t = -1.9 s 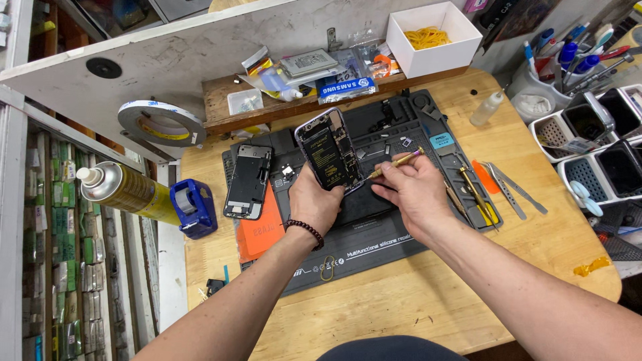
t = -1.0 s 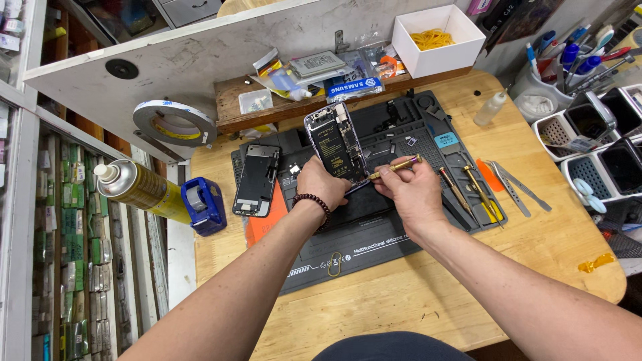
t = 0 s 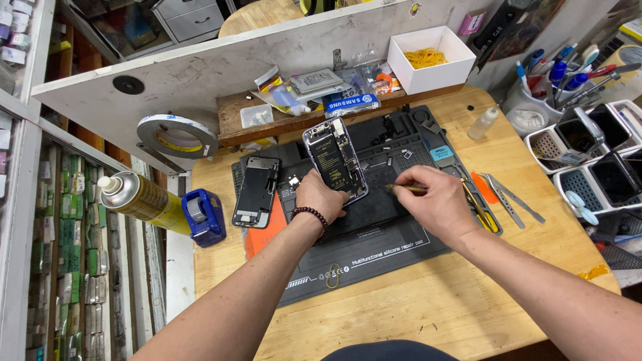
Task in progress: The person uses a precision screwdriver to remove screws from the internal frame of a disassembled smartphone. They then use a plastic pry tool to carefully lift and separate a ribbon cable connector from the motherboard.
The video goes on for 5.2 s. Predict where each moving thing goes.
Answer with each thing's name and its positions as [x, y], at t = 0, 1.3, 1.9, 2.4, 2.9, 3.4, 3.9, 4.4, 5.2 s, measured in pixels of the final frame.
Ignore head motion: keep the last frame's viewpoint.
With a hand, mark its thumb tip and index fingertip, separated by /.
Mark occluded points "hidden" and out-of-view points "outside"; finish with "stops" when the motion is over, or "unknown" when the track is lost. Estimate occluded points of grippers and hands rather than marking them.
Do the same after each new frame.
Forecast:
gold precision screwdriver with purple cap: [409, 189] [403, 199] [390, 177] [387, 184] [390, 185] [392, 188] [391, 189] [386, 196] [391, 196]
right hand: [397, 188]/[400, 183] [415, 209]/[393, 187] [381, 177]/[376, 183] [375, 182]/[374, 189] [377, 183]/[376, 189] [378, 186]/[377, 192] [379, 187]/[376, 193] [371, 199]/[371, 202] [373, 195]/[374, 201]

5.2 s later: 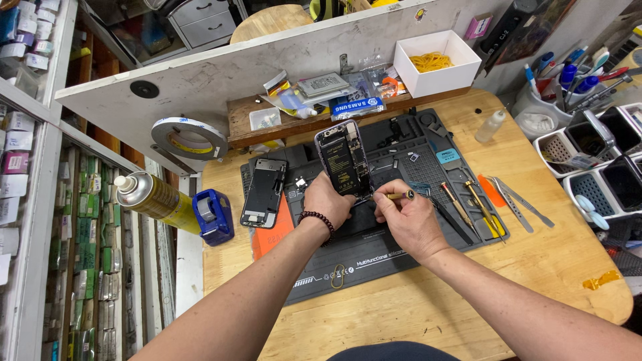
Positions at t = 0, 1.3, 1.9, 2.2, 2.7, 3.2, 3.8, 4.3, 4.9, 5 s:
opened smartphone body with exposed battery: [344, 161] [334, 166] [331, 177] [328, 173] [322, 176] [325, 177] [319, 163] [325, 167] [322, 156] [319, 158]
gold precision screwdriver with purple cap: [394, 197] [432, 180] [387, 169] [382, 166] [373, 168] [375, 171] [364, 184] [358, 210] [350, 203] [358, 203]
left hand: [355, 196]/[347, 181] [350, 202]/[351, 191] [320, 169]/[329, 180] [318, 158]/[336, 178] [318, 170]/[327, 179] [321, 174]/[327, 181] [328, 179]/[342, 186] [333, 190]/[343, 194] [326, 178]/[340, 183] [326, 182]/[339, 185]
right hand: [376, 195]/[378, 202] [411, 162]/[405, 187] [356, 178]/[351, 172] [351, 171]/[348, 169] [343, 173]/[342, 172] [347, 177]/[346, 175] [348, 203]/[349, 190] [355, 218]/[349, 208] [352, 209]/[342, 198] [354, 209]/[349, 195]

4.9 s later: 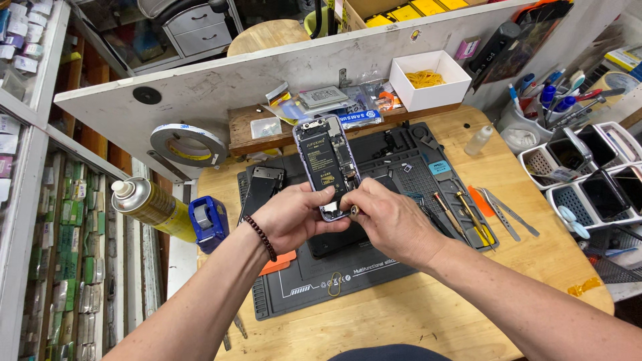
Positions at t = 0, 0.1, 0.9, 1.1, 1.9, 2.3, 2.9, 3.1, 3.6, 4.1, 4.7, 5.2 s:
opened smartphone body with exposed battery: [328, 165] [325, 168] [330, 164] [326, 165] [331, 161] [338, 164] [339, 162] [332, 158] [317, 173] [319, 175] stops
gold precision screwdriver with purple cap: [355, 211] [363, 210] [377, 197] [373, 199] [376, 199] [376, 198] [377, 194] [379, 193] [390, 190] [358, 201] stops
left hand: [331, 186]/[344, 192] [331, 190]/[343, 194] [342, 216]/[345, 193] [342, 210]/[344, 195] [344, 203]/[343, 189] [344, 206]/[346, 191] [346, 203]/[347, 191] [347, 202]/[347, 190] [331, 209]/[328, 196] [330, 212]/[326, 198] stops
right hand: [357, 217]/[347, 206] [359, 216]/[355, 203] [352, 206]/[350, 201] [352, 209]/[352, 202] [352, 210]/[351, 198] [353, 207]/[352, 200] [355, 205]/[353, 200] [358, 201]/[354, 197] [389, 164]/[378, 191] [352, 184]/[348, 201] [353, 183]/[347, 201] [351, 188]/[346, 200]

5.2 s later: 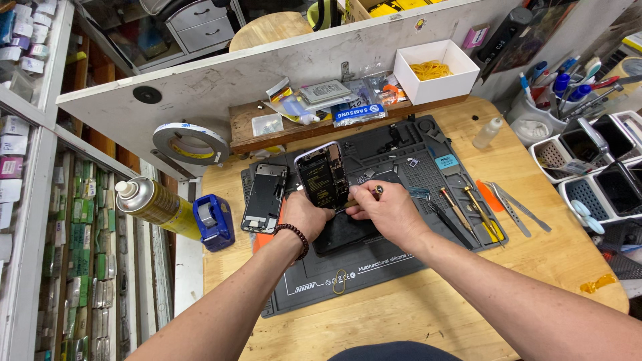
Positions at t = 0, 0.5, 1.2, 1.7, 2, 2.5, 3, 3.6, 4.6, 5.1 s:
opened smartphone body with exposed battery: [322, 178] [321, 178] [319, 172] [340, 184] [343, 192] [342, 189] [325, 168] stops
gold precision screwdriver with purple cap: [360, 199] [360, 200] [377, 183] [387, 206] [378, 203] [378, 201] [392, 211] [375, 193] [363, 190] [358, 188]
left hand: [334, 212]/[327, 199] [335, 211]/[329, 197] [334, 210]/[331, 200] [346, 205]/[346, 204] [339, 197]/[343, 204] [342, 197]/[346, 204] [348, 211]/[346, 201] [334, 210]/[331, 197] stops
right hand: [354, 187]/[349, 199] [355, 187]/[350, 200] [381, 159]/[373, 185] [369, 180]/[356, 172] [363, 176]/[351, 182] [365, 175]/[355, 182] [372, 200]/[372, 205] [361, 193]/[361, 197] [351, 193]/[350, 195] [347, 195]/[349, 196]

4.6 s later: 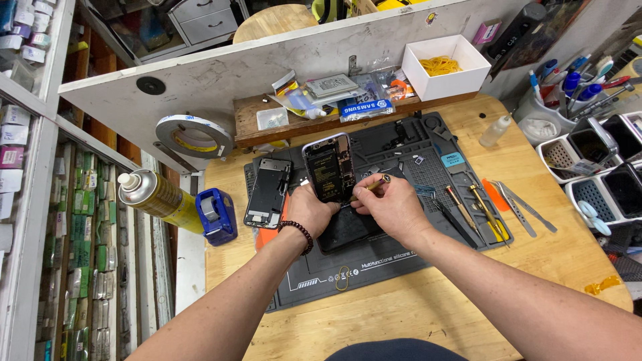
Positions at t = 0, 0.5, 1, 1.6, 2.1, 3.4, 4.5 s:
gold precision screwdriver with purple cap: [369, 188] [365, 185] [363, 185] [363, 182] [365, 185] [409, 153] [414, 159]
right hand: [357, 190]/[355, 193] [353, 192]/[354, 194] [352, 194]/[353, 194] [349, 193]/[350, 193] [352, 193]/[353, 192] [404, 151]/[408, 145] [404, 163]/[432, 128]

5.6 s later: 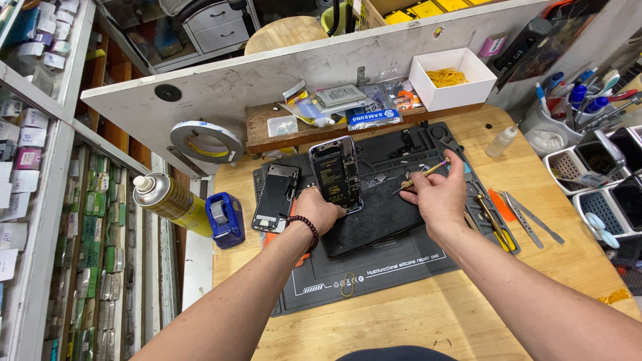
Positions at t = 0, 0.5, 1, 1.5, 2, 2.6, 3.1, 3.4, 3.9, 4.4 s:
gold precision screwdriver with purple cap: [423, 175] [424, 176] [401, 176] [375, 182] [374, 180] [371, 182] [370, 182] [368, 181] [364, 180] [348, 182]
right hand: [413, 175]/[443, 153] [416, 176]/[446, 153] [396, 177]/[421, 150] [369, 186]/[389, 154] [365, 187]/[382, 153] [363, 189]/[379, 155] [362, 189]/[379, 154] [361, 189]/[377, 153] [357, 189]/[368, 152] [345, 176]/[341, 150]

